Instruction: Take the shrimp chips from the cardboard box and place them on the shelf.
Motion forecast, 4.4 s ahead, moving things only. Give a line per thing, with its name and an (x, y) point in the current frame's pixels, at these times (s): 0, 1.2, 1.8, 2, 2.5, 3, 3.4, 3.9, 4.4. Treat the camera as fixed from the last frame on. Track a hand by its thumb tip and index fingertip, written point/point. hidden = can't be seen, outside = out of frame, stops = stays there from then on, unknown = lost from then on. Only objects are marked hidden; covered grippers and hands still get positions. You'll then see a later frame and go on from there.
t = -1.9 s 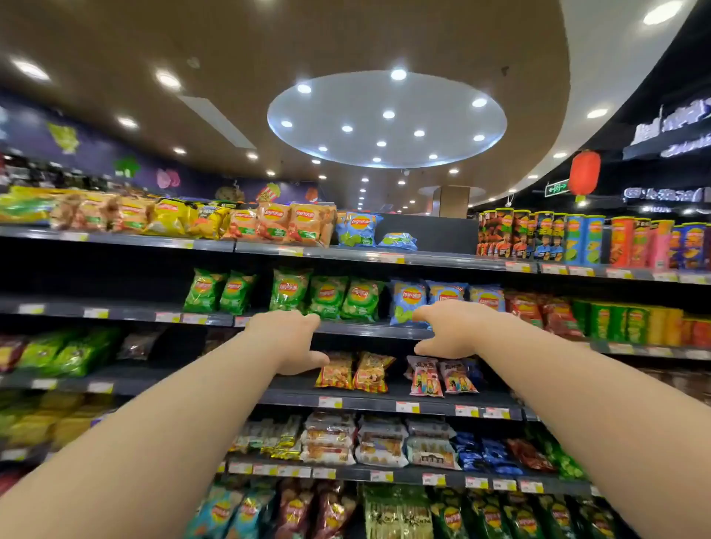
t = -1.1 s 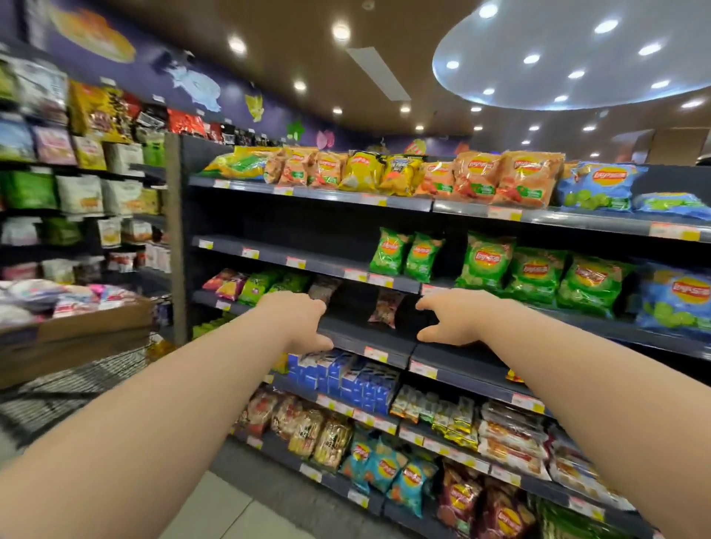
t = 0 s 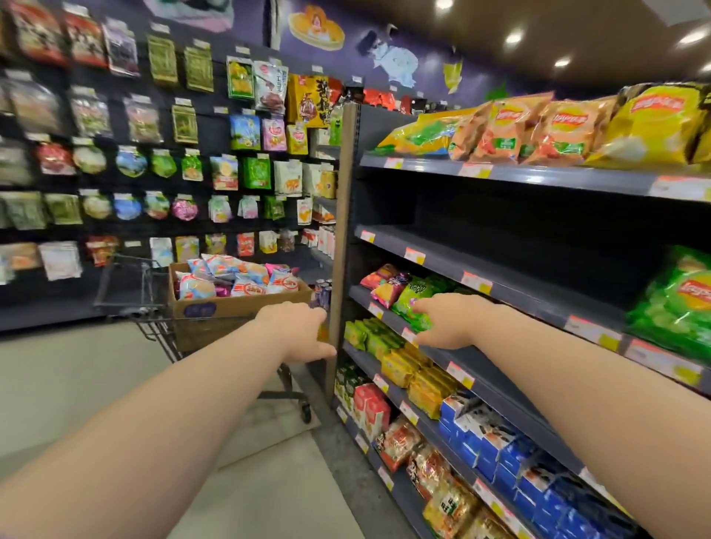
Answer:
white and blue shrimp flakes bag: (224, 267) (224, 267) (224, 267) (224, 267) (224, 267) (227, 267) (229, 265) (228, 267) (230, 251)
white and blue shrimp flakes bag: (253, 273) (253, 273) (253, 273) (253, 273) (253, 273) (256, 271) (259, 281) (257, 278) (262, 256)
left hand: (340, 346)/(324, 315) (241, 261)/(239, 247) (248, 259)/(241, 249) (241, 259)/(234, 250) (223, 257)/(211, 253) (227, 259)/(201, 259) (232, 258)/(207, 263) (228, 266)/(218, 263) (226, 250)/(218, 248)
right hand: (408, 335)/(407, 301) (272, 251)/(276, 243) (281, 253)/(282, 247) (277, 253)/(278, 247) (261, 254)/(262, 252) (256, 262)/(262, 264) (258, 270)/(266, 273) (253, 267)/(259, 273) (258, 249)/(269, 249)

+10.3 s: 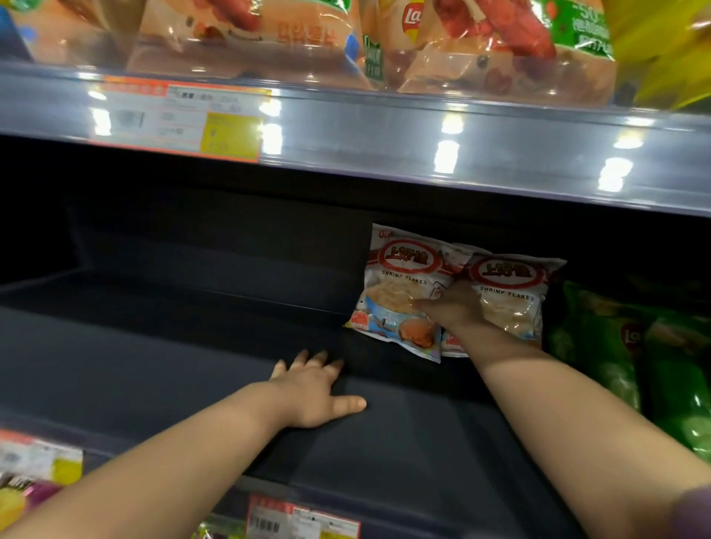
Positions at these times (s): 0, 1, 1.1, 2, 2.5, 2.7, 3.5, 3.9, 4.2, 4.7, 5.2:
left hand: (362, 399)/(342, 357) (275, 440)/(271, 361) (243, 465)/(240, 374) unknown
right hand: (410, 303)/(444, 290) (326, 444)/(363, 369) (292, 462)/(333, 378) unknown

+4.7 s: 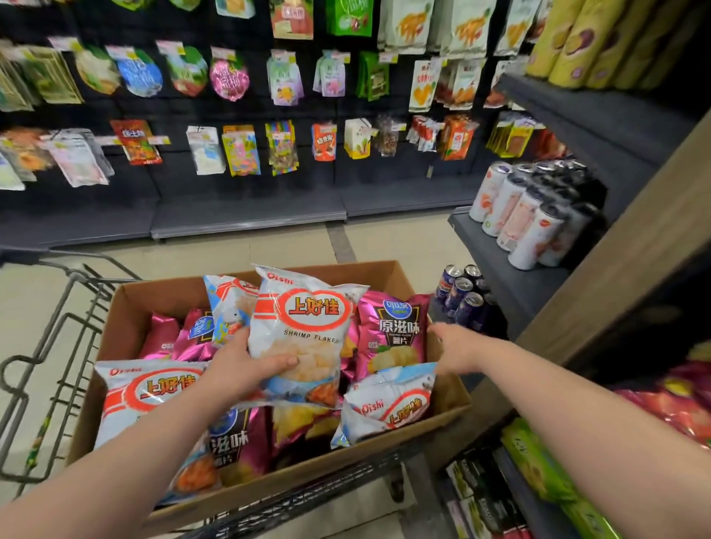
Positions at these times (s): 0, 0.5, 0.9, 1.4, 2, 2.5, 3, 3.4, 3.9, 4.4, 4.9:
white and blue shrimp flakes bag: (301, 337) (296, 338) (291, 334) (323, 323) outside hidden hidden hidden hidden hidden hidden
white and blue shrimp flakes bag: (386, 405) (383, 401) (385, 388) (471, 386) hidden hidden hidden hidden hidden hidden hidden
left hand: (299, 361)/(279, 332) (294, 361)/(277, 335) (297, 360)/(276, 336) (322, 337)/(309, 322) outside unknown
right hand: (431, 370)/(425, 335) (409, 390)/(420, 346) (401, 365)/(399, 353) (519, 325)/(514, 319) unknown

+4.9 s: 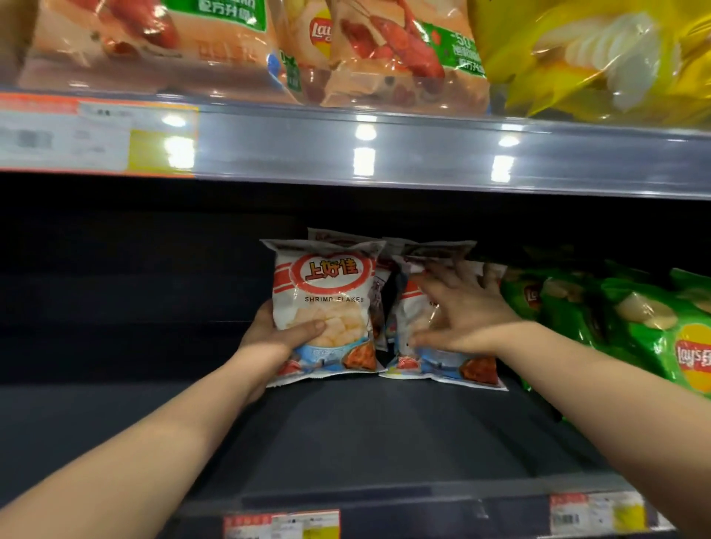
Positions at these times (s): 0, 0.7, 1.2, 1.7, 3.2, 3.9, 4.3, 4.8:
white and blue shrimp flakes bag: (327, 310) (347, 307) (349, 291) stops
left hand: (324, 324)/(297, 299) (346, 335)/(308, 295) (315, 337)/(277, 290) outside/(154, 454) unknown
right hand: (405, 334)/(409, 263) (427, 344)/(416, 273) (410, 341)/(401, 284) (292, 513)/(275, 415) unknown

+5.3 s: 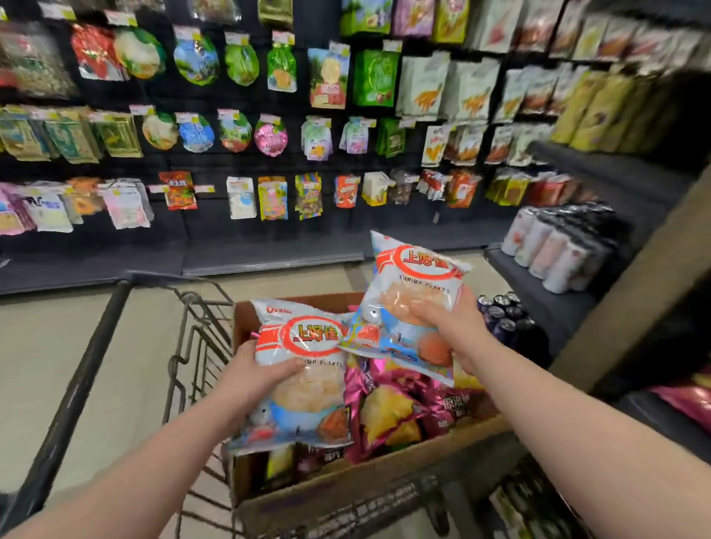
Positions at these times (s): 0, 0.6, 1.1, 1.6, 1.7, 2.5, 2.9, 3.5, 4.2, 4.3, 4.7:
white and blue shrimp flakes bag: (298, 376) (552, 456) hidden hidden hidden hidden hidden hidden hidden hidden hidden
white and blue shrimp flakes bag: (409, 307) outside hidden hidden hidden hidden hidden hidden hidden hidden hidden
left hand: (312, 366)/(291, 351) (584, 435)/(526, 396) unknown
right hand: (402, 305)/(432, 286) outside unknown

